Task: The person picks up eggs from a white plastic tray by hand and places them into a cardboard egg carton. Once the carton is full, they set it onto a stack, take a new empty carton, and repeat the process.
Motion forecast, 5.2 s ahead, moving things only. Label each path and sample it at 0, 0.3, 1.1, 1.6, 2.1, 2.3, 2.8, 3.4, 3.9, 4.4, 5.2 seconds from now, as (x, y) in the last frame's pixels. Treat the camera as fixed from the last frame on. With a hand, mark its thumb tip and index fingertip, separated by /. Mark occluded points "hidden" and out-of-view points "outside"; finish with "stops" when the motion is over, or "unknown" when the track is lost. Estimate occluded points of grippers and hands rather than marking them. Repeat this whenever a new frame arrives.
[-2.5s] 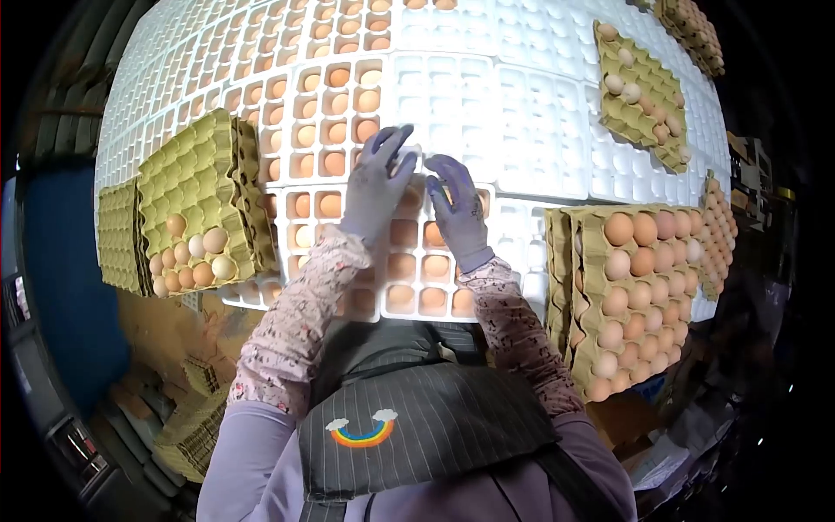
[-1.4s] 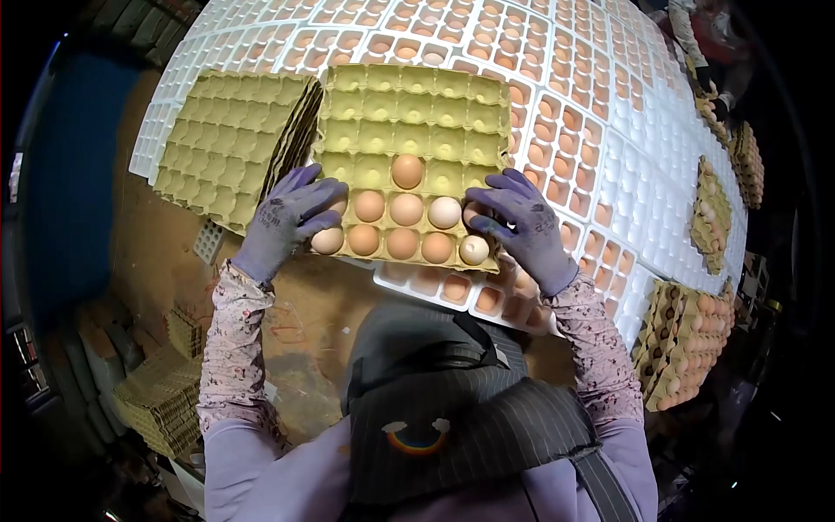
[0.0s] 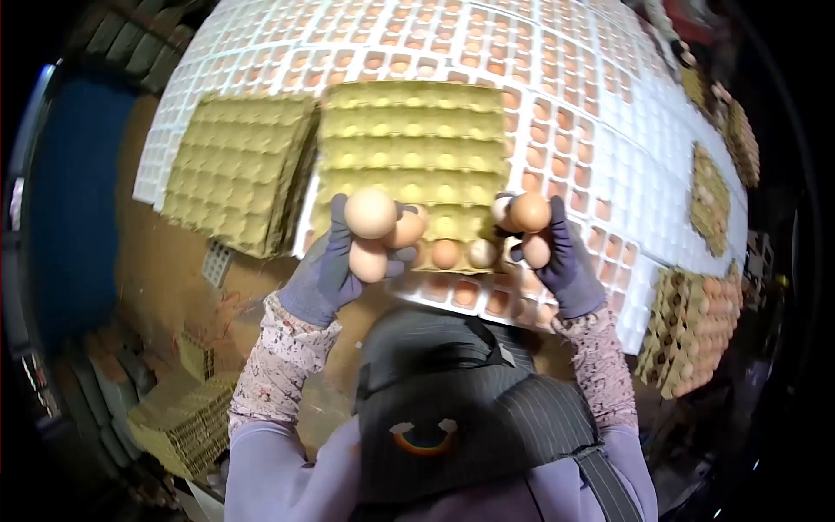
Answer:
handful of eggs: (381, 231) (577, 249) hidden hidden hidden hidden hidden hidden hidden hidden hidden
handful of eggs: (524, 222) (609, 264) hidden hidden hidden hidden hidden hidden hidden hidden hidden
pair of brown eggs: hidden (399, 251) (399, 251) (399, 251) (348, 237) (407, 253) (489, 244) (630, 171) hidden hidden hidden
pair of brown eggs: hidden (432, 236) (432, 236) (432, 236) (446, 181) (444, 251) (573, 249) (640, 180) hidden hidden hidden
left hand: (334, 190)/(400, 205) (580, 229)/(571, 238) (630, 156)/(629, 137) (536, 287)/(549, 262) (347, 240)/(345, 220) (413, 267)/(408, 231) (472, 198)/(511, 226) (634, 175)/(629, 153) (645, 199)/(647, 170) (396, 186)/(372, 151) (359, 181)/(338, 155)
right hand: (522, 234)/(510, 203) (608, 270)/(610, 251) (623, 186)/(633, 167) (579, 243)/(575, 220) (464, 169)/(446, 168) (450, 264)/(464, 237) (588, 242)/(566, 228) (647, 179)/(652, 169) (636, 157)/(638, 142) (484, 277)/(478, 240) (665, 155)/(663, 147)

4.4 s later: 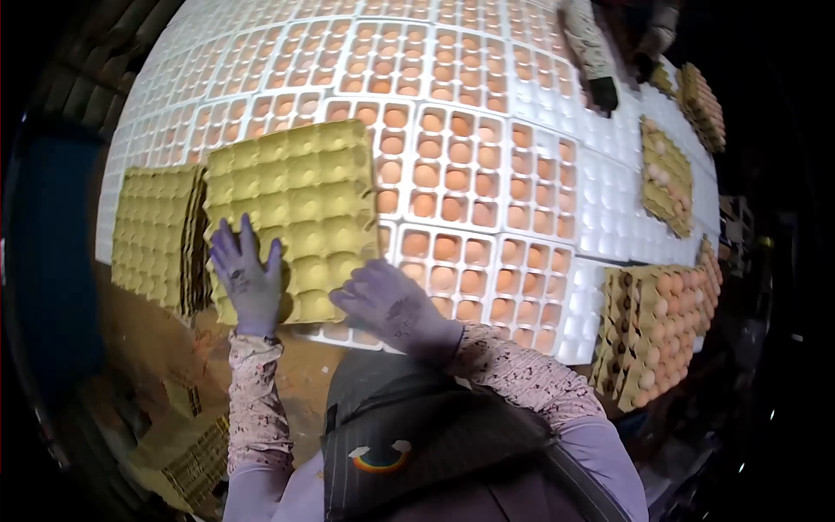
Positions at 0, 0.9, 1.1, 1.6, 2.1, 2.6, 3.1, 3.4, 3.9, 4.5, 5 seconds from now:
green cardboard egg tray: (292, 219) (290, 213) (285, 222) (131, 222) (149, 235) stops
green cardboard egg tray: hidden hidden hidden (239, 263) (239, 263) (281, 247) (470, 272) (464, 266) stops
light brown egg: hidden hidden hidden hidden (354, 155) (356, 159) (555, 216) (545, 208) (496, 313) (391, 253) hidden
left hand: (267, 243)/(239, 215) (235, 245)/(214, 224) (219, 262)/(209, 263) (140, 316)/(118, 305) (181, 273)/(161, 260) (205, 237)/(231, 223) (386, 258)/(388, 233) (318, 293)/(311, 266) (332, 412)/(328, 398) (413, 391)/(422, 380) (427, 373)/(436, 367)
right hand: (350, 324)/(333, 291) (588, 141)/(589, 131) (418, 241)/(423, 202) (247, 275)/(263, 189) (381, 224)/(400, 197) (368, 218)/(370, 205) (556, 283)/(546, 263) (552, 238)/(549, 209) (462, 361)/(450, 329) (381, 269)/(387, 261) (400, 239)/(405, 236)

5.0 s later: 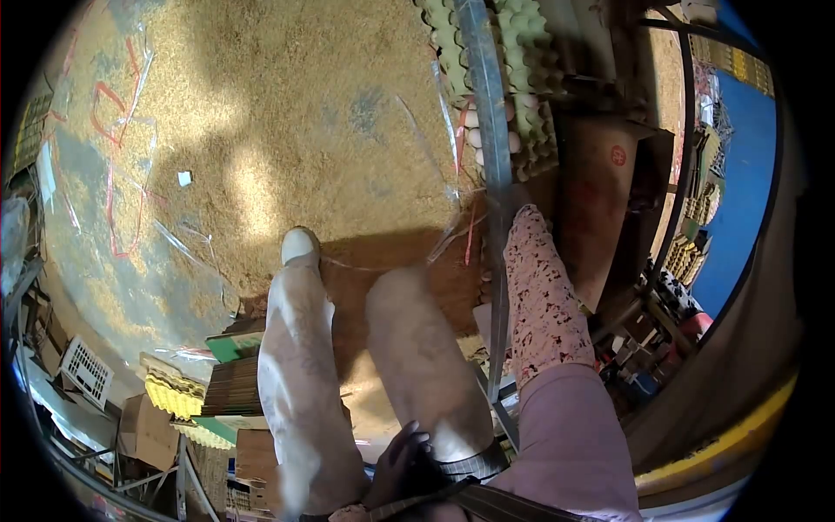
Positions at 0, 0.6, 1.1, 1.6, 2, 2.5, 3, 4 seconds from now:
handful of brown eggs: hidden hidden hidden hidden hidden hidden (693, 518) (725, 385)
left hand: (412, 443)/(414, 427) outside unknown
right hand: (498, 182)/(499, 184) outside unknown

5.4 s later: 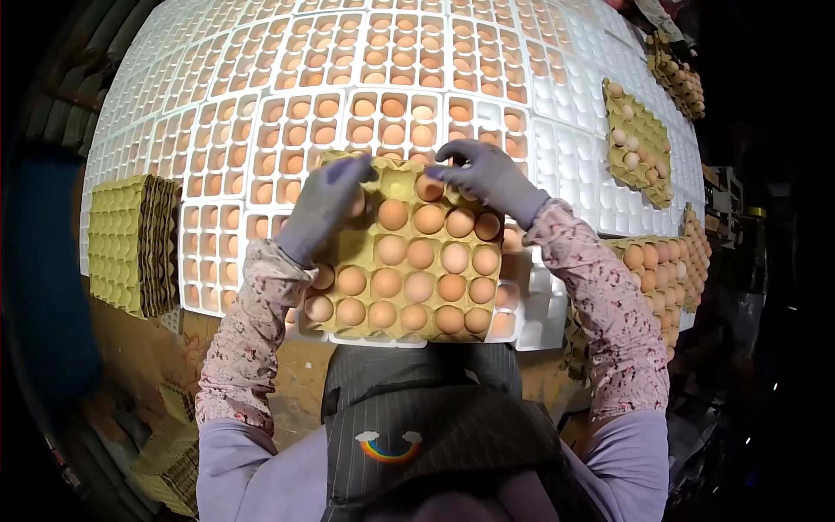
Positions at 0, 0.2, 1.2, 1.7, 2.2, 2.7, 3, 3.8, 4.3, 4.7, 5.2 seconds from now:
handful of brown eggs: (356, 204) (393, 210) (494, 105) (544, 81) hidden hidden hidden hidden hidden hidden hidden
handful of brown eggs: (433, 185) (443, 171) (623, 209) (567, 89) (577, 99) hidden hidden hidden hidden hidden hidden
handful of brown eggs: hidden hidden hidden hidden hidden hidden (400, 253) (410, 251) (414, 250) (477, 178) (551, 119)
handful of brown eggs: hidden hidden hidden hidden hidden (495, 225) (497, 216) (458, 256) (453, 256) (608, 183) (590, 103)
left hand: (386, 186)/(377, 177) (401, 221)/(390, 189) (500, 119)/(485, 99) (553, 91)/(545, 75) (548, 89)/(548, 72) (366, 239)/(368, 216) (396, 264)/(407, 234) (418, 291)/(425, 267) (401, 213)/(429, 241) (478, 154)/(481, 175) (556, 135)/(557, 120)
right hand: (443, 173)/(446, 155) (449, 182)/(448, 161) (631, 214)/(617, 202) (575, 90)/(570, 81) (578, 109)/(574, 88) (523, 232)/(516, 214) (503, 221)/(496, 205) (462, 275)/(469, 250) (459, 266)/(460, 241) (618, 156)/(586, 175) (582, 116)/(580, 102)

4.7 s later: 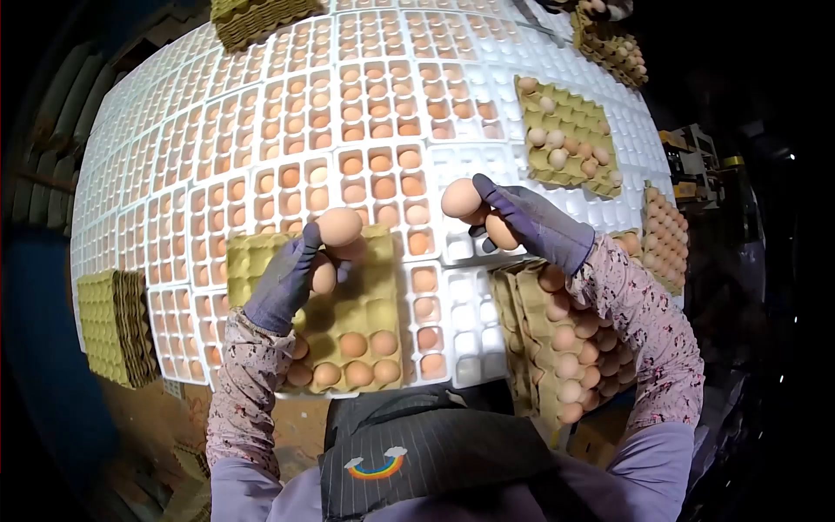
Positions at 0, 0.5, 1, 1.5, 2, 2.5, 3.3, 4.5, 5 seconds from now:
handful of brown eggs: (334, 245) (444, 144) hidden hidden hidden hidden hidden hidden hidden
handful of brown eggs: (478, 211) (490, 110) (475, 161) hidden hidden hidden hidden hidden hidden
handful of eggs: hidden hidden hidden hidden (224, 343) (224, 345) (306, 326) hidden hidden
handful of brown eggs: hidden hidden hidden (377, 348) (372, 335) (319, 349) (407, 365) (520, 236) hidden
left hand: (322, 225)/(346, 238) (452, 160)/(451, 143) (465, 174)/(461, 144) (244, 305)/(239, 279) (222, 348)/(223, 328) (225, 356)/(231, 333) (292, 309)/(325, 304) (472, 237)/(458, 201) (253, 378)/(244, 354)
right hand: (478, 178)/(462, 205) (484, 128)/(480, 113) (491, 180)/(478, 160) (437, 256)/(426, 232) (379, 335)/(374, 318) (308, 366)/(303, 336) (414, 377)/(410, 342) (529, 222)/(520, 220) (404, 388)/(393, 360)

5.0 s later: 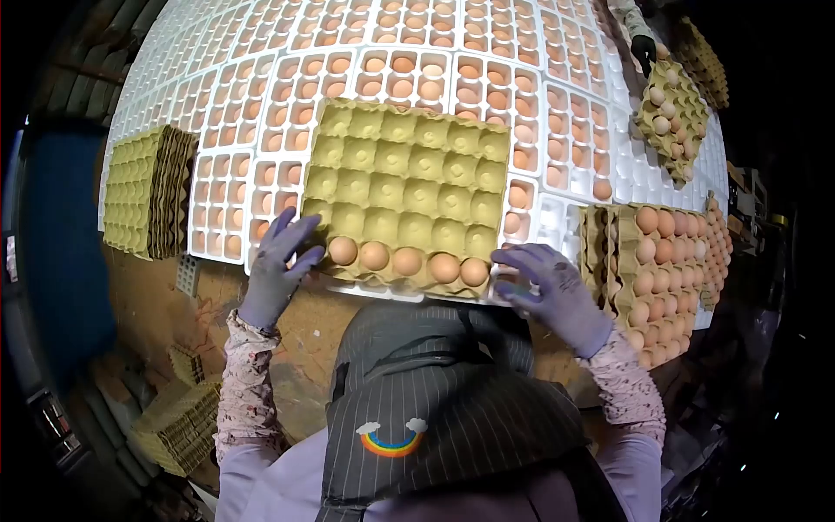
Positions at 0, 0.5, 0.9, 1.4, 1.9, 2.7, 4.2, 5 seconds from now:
cardboard tray full of eggs: hidden hidden hidden hidden hidden hidden (412, 193) (643, 286)
handful of brown eggs: (373, 256) (350, 252) (373, 257) (498, 276) hidden hidden hidden hidden
pair of brown eggs: (459, 269) (479, 274) (448, 266) (537, 323) (570, 279) hidden hidden hidden
left hand: (317, 251)/(316, 219) (339, 264)/(348, 233) (364, 272)/(365, 241) (492, 297)/(507, 257) (567, 241)/(580, 214) (374, 251)/(360, 209) (225, 205)/(226, 187) (549, 306)/(556, 253)
right hand: (506, 286)/(503, 251) (455, 284)/(465, 254) (428, 283)/(428, 258) (508, 330)/(529, 311) (550, 291)/(563, 271) (560, 170)/(571, 154) (471, 214)/(490, 202) (720, 315)/(713, 284)

